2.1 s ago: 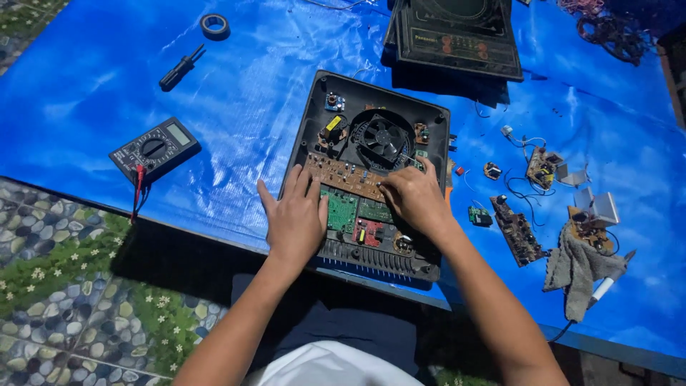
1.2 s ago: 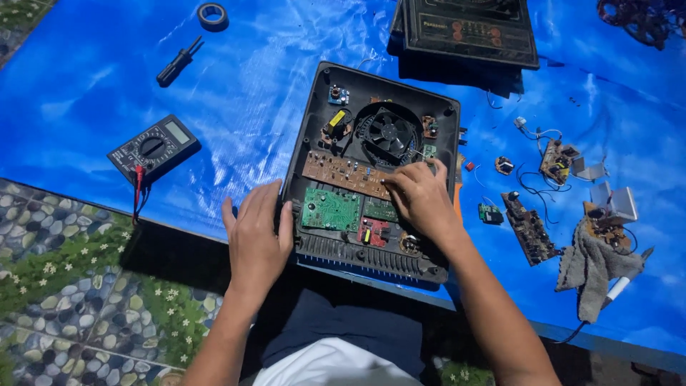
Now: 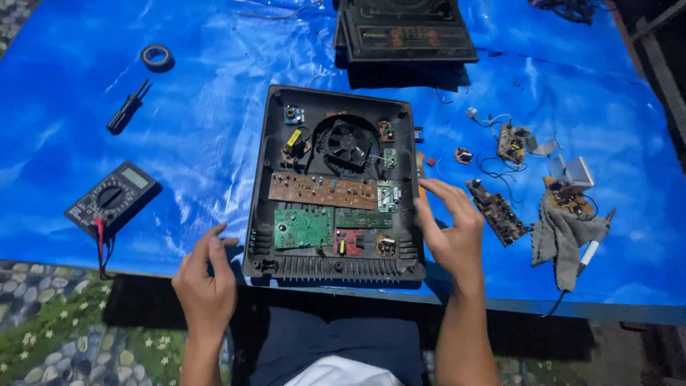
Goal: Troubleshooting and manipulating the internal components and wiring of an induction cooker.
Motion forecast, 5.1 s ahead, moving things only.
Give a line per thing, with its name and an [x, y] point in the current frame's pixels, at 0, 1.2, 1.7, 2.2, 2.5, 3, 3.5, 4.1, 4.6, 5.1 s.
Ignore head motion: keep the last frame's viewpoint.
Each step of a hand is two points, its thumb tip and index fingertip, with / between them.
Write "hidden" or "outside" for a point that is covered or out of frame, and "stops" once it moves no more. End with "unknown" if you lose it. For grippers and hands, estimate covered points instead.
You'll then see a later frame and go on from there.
short yellow wire: hidden hidden hidden hidden [520, 157] [475, 271] [431, 324] [422, 324] [428, 313] [416, 299]
small brown circuit board with capacitor: [476, 190] [476, 190] [492, 176] [483, 178] stops
right hand: [419, 205]/[423, 182] [513, 154]/[516, 144] [485, 173]/[489, 163] [478, 174]/[480, 171] [525, 156]/[521, 153] [480, 262]/[478, 257] [432, 307]/[429, 302] [423, 315]/[420, 310] [446, 296]/[441, 288] [420, 305]/[426, 299]

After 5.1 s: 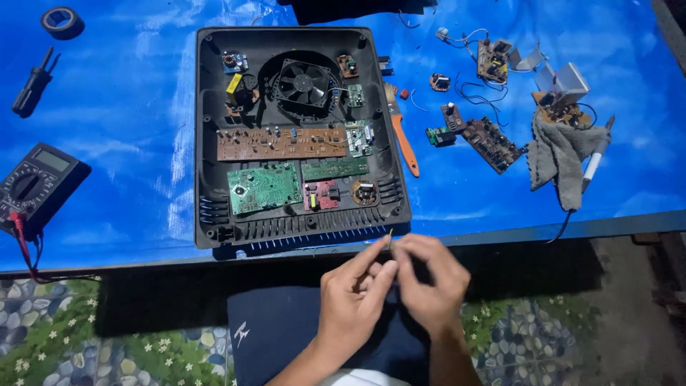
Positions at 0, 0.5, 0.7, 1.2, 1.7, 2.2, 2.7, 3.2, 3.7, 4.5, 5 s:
short yellow wire: [389, 247] [374, 253] [373, 255] [363, 254] [314, 237] [352, 274] [346, 286] [350, 286] [350, 289] [350, 293] [340, 290]
left hand: [392, 271]/[389, 239] [353, 252]/[363, 273] [344, 247]/[354, 267] [327, 245]/[340, 266] [287, 244]/[305, 261] [315, 260]/[333, 278] [309, 262]/[334, 271] [333, 273]/[341, 279] [337, 281]/[345, 282] [338, 281]/[350, 291] [322, 266]/[338, 284]
right hand: [397, 255]/[401, 246] [390, 267]/[386, 240] [386, 266]/[383, 252] [383, 266]/[381, 254] [414, 260]/[414, 251] [373, 289]/[372, 279] [365, 308]/[371, 302] [373, 291]/[370, 281] [372, 287]/[360, 267] [368, 284]/[365, 267] [355, 295]/[352, 283]

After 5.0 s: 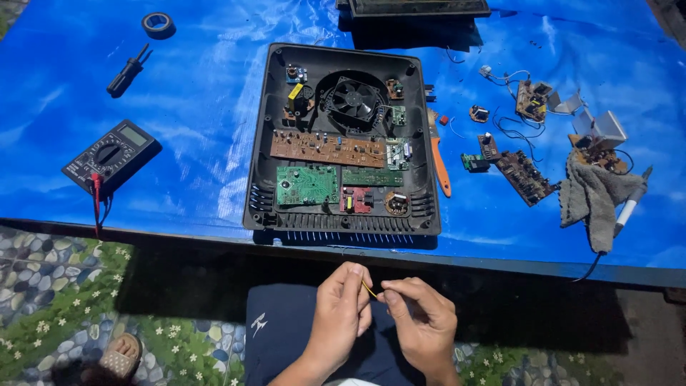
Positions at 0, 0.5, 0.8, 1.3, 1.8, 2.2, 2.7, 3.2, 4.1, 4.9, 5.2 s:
short yellow wire: [371, 292] [380, 296] [384, 300] [382, 297] [366, 276] [377, 297] [384, 309] [379, 307] [352, 283] [296, 240] [333, 257]
left hand: [357, 268]/[370, 287] [366, 284]/[375, 294] [375, 289]/[383, 295] [363, 276]/[371, 294] [335, 268]/[335, 244] [352, 286]/[353, 280] [362, 293]/[358, 290] [357, 291]/[353, 288] [330, 270]/[333, 273] [282, 245]/[287, 233] [311, 262]/[312, 255]
right hand: [385, 298]/[383, 286] [395, 292]/[394, 280] [399, 289]/[407, 270] [403, 296]/[398, 274] [389, 293]/[387, 273] [387, 273]/[388, 240] [365, 181]/[361, 158] [371, 180]/[363, 165] [273, 85]/[263, 12] [320, 253]/[309, 230] [337, 199]/[336, 144]

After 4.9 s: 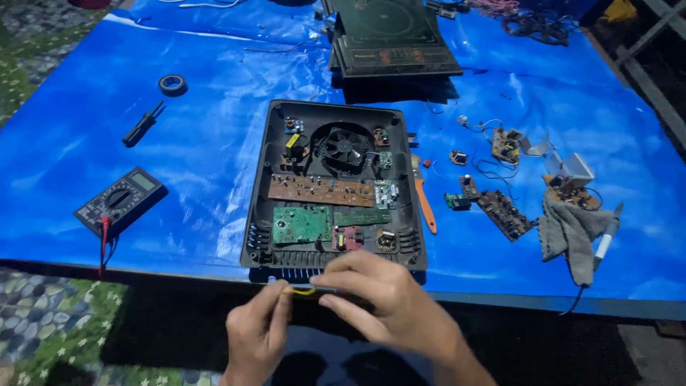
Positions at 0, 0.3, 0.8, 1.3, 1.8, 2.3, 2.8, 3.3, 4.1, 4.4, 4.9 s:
short yellow wire: [303, 292] [337, 307] [322, 303] [346, 343] [353, 354] [353, 356] [344, 370] [352, 305] [338, 251] [349, 225] [338, 223]
left hand: [288, 296]/[293, 284] [316, 312]/[317, 305] [316, 312]/[316, 312] [333, 347]/[326, 343] [337, 365]/[321, 369] [331, 371]/[325, 368] [335, 364]/[327, 362] [313, 308]/[311, 315] [317, 269]/[313, 264] [302, 256]/[305, 255] [296, 207]/[296, 194]
right hand: [328, 305]/[318, 283] [342, 251]/[341, 203] [343, 312]/[331, 296] [361, 346]/[348, 342] [376, 356]/[363, 354] [378, 362]/[369, 363] [353, 363]/[349, 358] [368, 291]/[366, 285] [353, 230]/[351, 226] [351, 199]/[350, 198] [334, 201]/[333, 202]

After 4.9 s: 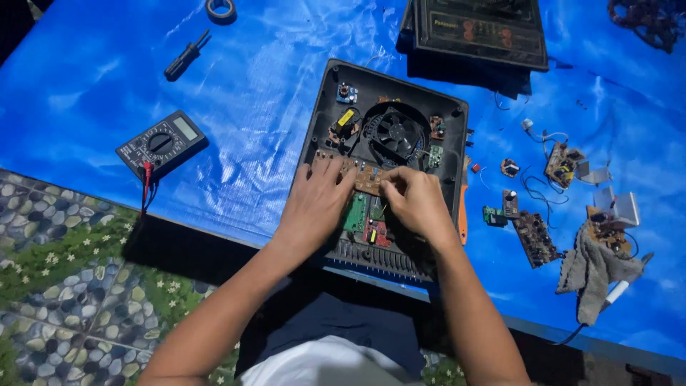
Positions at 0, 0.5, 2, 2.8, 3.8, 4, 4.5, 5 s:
short yellow wire: [384, 207] [379, 210] [382, 209] [381, 209] [381, 213] [379, 226] [369, 267] [374, 281]
left hand: [349, 186]/[351, 171] [349, 190]/[344, 172] [347, 187]/[348, 172] [345, 190]/[347, 173] [357, 190]/[366, 166] [365, 194]/[376, 184] [318, 201]/[321, 184] [362, 251]/[371, 227]
right hand: [387, 185]/[384, 183] [386, 184]/[386, 184] [389, 185]/[389, 188] [387, 185]/[389, 188] [384, 185]/[381, 185] [379, 193]/[379, 192] [376, 235]/[375, 226] [381, 247]/[381, 239]

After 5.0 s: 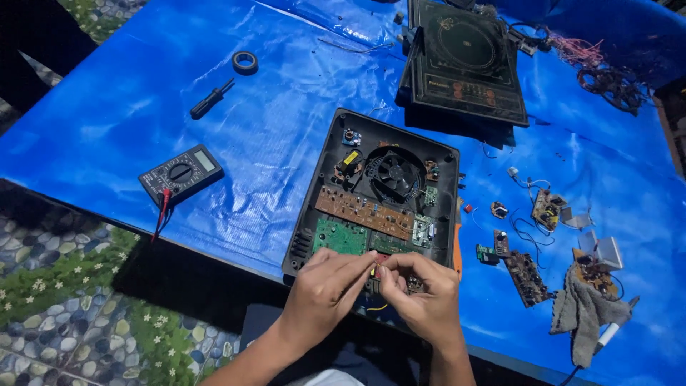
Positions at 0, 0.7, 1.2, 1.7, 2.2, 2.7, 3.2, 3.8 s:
short yellow wire: [377, 306] [369, 284] [406, 270] hidden hidden hidden hidden hidden
left hand: [366, 277]/[375, 254] [356, 273]/[361, 261] [287, 215]/[300, 208] [340, 213]/[349, 197] [335, 219]/[344, 207] stops
right hand: [383, 274]/[382, 266] [375, 284]/[376, 275] [412, 242]/[409, 241] [393, 216]/[395, 217] [393, 218]/[394, 221] stops

